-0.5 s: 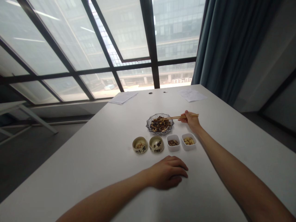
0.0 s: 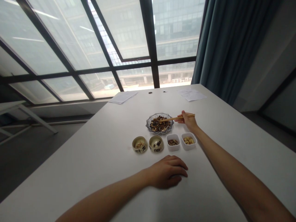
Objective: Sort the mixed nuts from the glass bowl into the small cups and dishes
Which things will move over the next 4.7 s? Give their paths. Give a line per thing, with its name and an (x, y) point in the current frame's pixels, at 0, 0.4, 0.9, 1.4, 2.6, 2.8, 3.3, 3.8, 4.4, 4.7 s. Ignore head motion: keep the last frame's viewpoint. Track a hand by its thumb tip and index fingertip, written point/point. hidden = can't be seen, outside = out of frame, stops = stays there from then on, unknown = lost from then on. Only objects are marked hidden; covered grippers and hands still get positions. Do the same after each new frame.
pair of wooden chopsticks: (178, 118) (182, 116) (185, 114) (188, 122) (180, 116) (179, 117) (179, 117) (178, 117) (180, 115) (181, 115)
dark brown nut: hidden (165, 117) (167, 113) (173, 133) hidden hidden hidden hidden hidden hidden
right hand: (181, 109)/(179, 116) (187, 107)/(185, 113) (193, 107)/(192, 112) (191, 111)/(194, 115) (183, 108)/(181, 114) (181, 110)/(179, 115) (181, 110)/(179, 115) (179, 111)/(179, 116) (185, 108)/(184, 113) (187, 109)/(187, 113)

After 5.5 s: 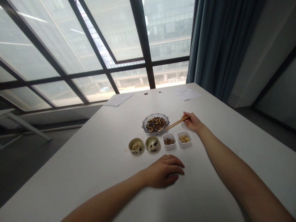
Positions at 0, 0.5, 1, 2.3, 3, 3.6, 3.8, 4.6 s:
pair of wooden chopsticks: (177, 123) (176, 114) (173, 117) (178, 115) (183, 121) (177, 119) (175, 119) (178, 118)
right hand: (182, 112)/(185, 115) (182, 106)/(179, 112) (176, 108)/(174, 114) (183, 109)/(181, 113) (185, 110)/(187, 116) (180, 109)/(180, 115) (177, 109)/(176, 116) (181, 106)/(180, 114)

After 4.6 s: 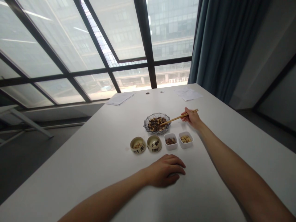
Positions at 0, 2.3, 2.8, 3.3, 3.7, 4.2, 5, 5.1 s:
right hand: (183, 106)/(182, 114) (186, 109)/(185, 115) (182, 106)/(180, 115) (181, 107)/(179, 115) (180, 108)/(178, 115) (179, 109)/(176, 115) stops

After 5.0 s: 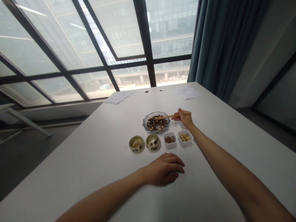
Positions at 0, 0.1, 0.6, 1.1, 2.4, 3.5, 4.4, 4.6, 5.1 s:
pair of wooden chopsticks: (173, 116) (173, 116) (172, 117) (176, 115) (171, 117) (182, 121) (180, 118) stops
left hand: (178, 177)/(184, 174) (178, 177)/(184, 174) (178, 176)/(185, 174) (178, 177)/(185, 175) (178, 177)/(185, 175) (178, 177)/(185, 175) (177, 176)/(185, 169) (181, 176)/(188, 171) (182, 170)/(188, 165)
right hand: (177, 106)/(175, 114) (177, 107)/(175, 114) (174, 110)/(172, 115) (181, 105)/(179, 112) (170, 112)/(171, 115) (185, 111)/(187, 115) (184, 111)/(186, 113) stops

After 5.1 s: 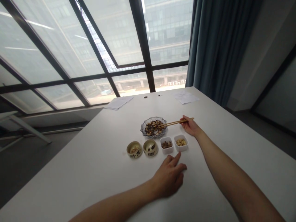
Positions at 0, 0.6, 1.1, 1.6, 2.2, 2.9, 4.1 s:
pair of wooden chopsticks: (177, 123) (177, 122) (176, 118) (172, 120) (175, 117) (177, 125) (172, 122)
dark brown nut: hidden hidden hidden hidden (155, 118) (164, 138) hidden
right hand: (181, 115)/(183, 118) (181, 114)/(183, 118) (179, 111)/(179, 116) (172, 114)/(174, 117) (179, 110)/(178, 115) (183, 115)/(185, 118) (173, 114)/(174, 119)

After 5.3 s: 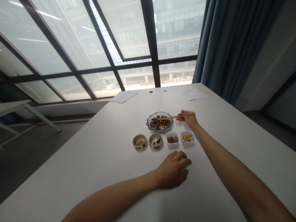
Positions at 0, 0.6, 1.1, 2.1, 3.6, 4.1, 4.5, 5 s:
pair of wooden chopsticks: (178, 117) (182, 115) (180, 115) (176, 117) (192, 114) (186, 112) (183, 114) (187, 112)
right hand: (180, 109)/(180, 115) (187, 105)/(184, 113) (182, 109)/(181, 114) (179, 109)/(177, 115) (200, 104)/(200, 111) (185, 102)/(184, 110) (184, 103)/(183, 112) (191, 100)/(188, 110)

